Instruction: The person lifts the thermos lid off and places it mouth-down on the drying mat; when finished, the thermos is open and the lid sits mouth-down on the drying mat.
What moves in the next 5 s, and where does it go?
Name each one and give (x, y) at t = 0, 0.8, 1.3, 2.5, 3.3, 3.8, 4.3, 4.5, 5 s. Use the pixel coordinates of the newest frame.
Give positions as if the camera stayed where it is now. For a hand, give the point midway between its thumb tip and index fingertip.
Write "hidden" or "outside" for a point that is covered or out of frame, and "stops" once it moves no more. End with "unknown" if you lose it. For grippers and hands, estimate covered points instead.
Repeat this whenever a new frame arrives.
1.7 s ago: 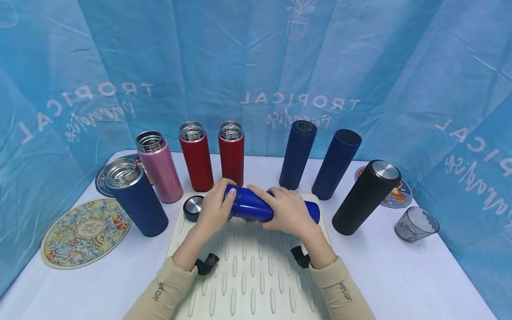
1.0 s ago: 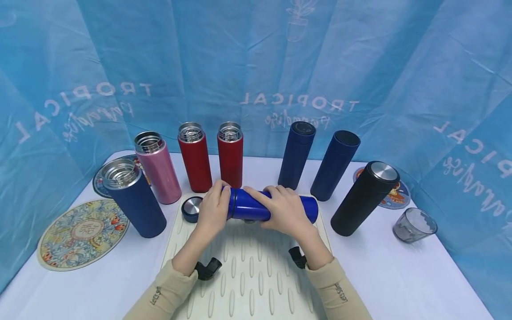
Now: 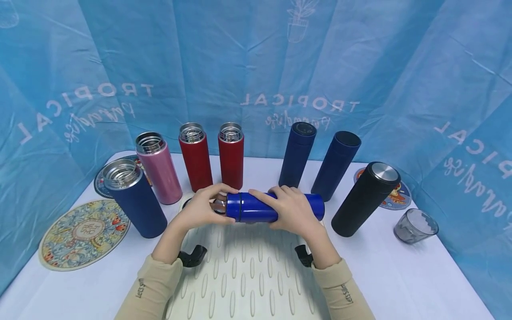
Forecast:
left hand: (232, 205) (234, 198) (232, 202) (234, 194) (232, 197) (233, 194) (233, 201) (233, 199) (230, 192)

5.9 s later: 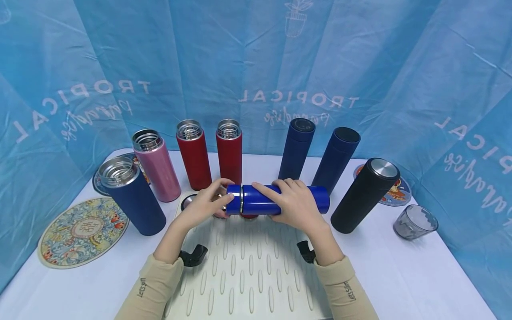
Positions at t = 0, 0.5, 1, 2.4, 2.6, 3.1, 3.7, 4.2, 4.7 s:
glossy blue thermos body: (286, 200) (287, 199) (288, 197) (266, 156) stops
glossy blue thermos lid: (234, 199) (235, 198) (232, 195) (230, 203) (230, 204) (229, 204) (229, 204) (229, 205) (207, 224)
left hand: (230, 191) (231, 197) (228, 192) (227, 199) (227, 199) (228, 199) (227, 199) (226, 201) (210, 220)
right hand: (255, 202) (257, 201) (259, 199) (259, 151) (258, 151) (256, 150) (258, 148) (261, 150) (277, 154)

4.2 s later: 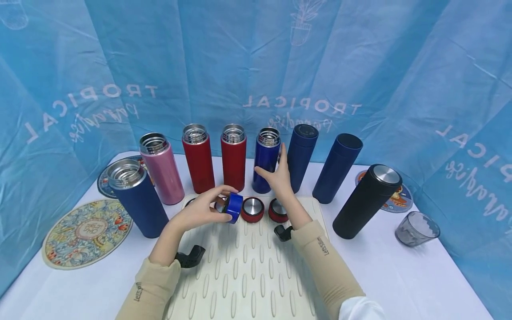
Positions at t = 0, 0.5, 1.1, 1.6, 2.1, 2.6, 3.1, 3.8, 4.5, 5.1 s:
glossy blue thermos lid: (233, 208) (212, 227) (195, 245) stops
matte navy thermos body: (298, 162) (298, 162) (298, 162) (298, 162) (297, 163) (299, 164) (296, 167) (288, 202) (283, 220) (280, 221)
matte navy thermos lid: (306, 135) (306, 135) (306, 135) (306, 135) (305, 135) (306, 136) (297, 135) (245, 187) (234, 213) (233, 213)
left hand: (230, 204) (214, 223) (197, 245) (196, 244) (197, 243) (196, 243) (209, 220) (230, 197) (237, 201) (230, 197)
right hand: (265, 154) (281, 158) (303, 160) (301, 156) (294, 154) (295, 153) (289, 156) (263, 196) (254, 216) (250, 217)

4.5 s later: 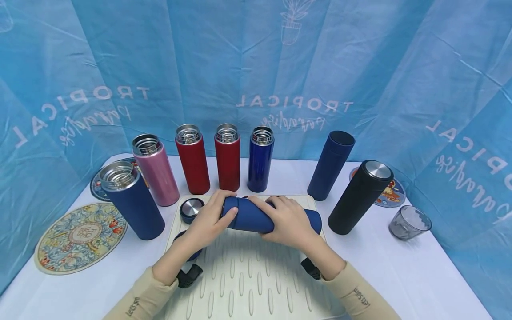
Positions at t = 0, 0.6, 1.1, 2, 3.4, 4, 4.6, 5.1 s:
matte navy thermos body: (278, 218) (275, 219) (277, 215) (282, 214) (286, 206) stops
matte navy thermos lid: (230, 212) (228, 212) (226, 215) (232, 214) (236, 203) stops
right hand: (249, 215) (246, 216) (248, 215) (250, 214) (255, 206) stops

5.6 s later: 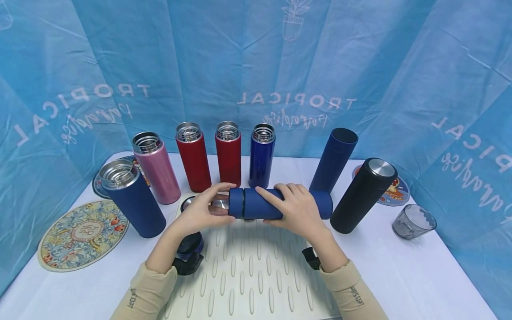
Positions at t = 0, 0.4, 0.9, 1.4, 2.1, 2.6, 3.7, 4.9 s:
matte navy thermos body: (287, 204) (287, 204) (287, 204) (286, 204) (285, 205) (287, 201) (295, 160) (294, 159)

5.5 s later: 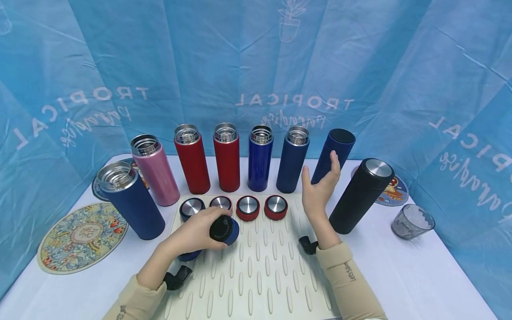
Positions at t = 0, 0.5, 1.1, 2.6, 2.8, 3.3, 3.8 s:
matte navy thermos lid: (224, 230) (227, 243) stops
left hand: (225, 229) (227, 242) (228, 244) (229, 231) (228, 225) (227, 226) (227, 236)
right hand: (313, 160) (318, 161) (319, 161) (326, 158) (326, 158) (326, 156) (320, 150)

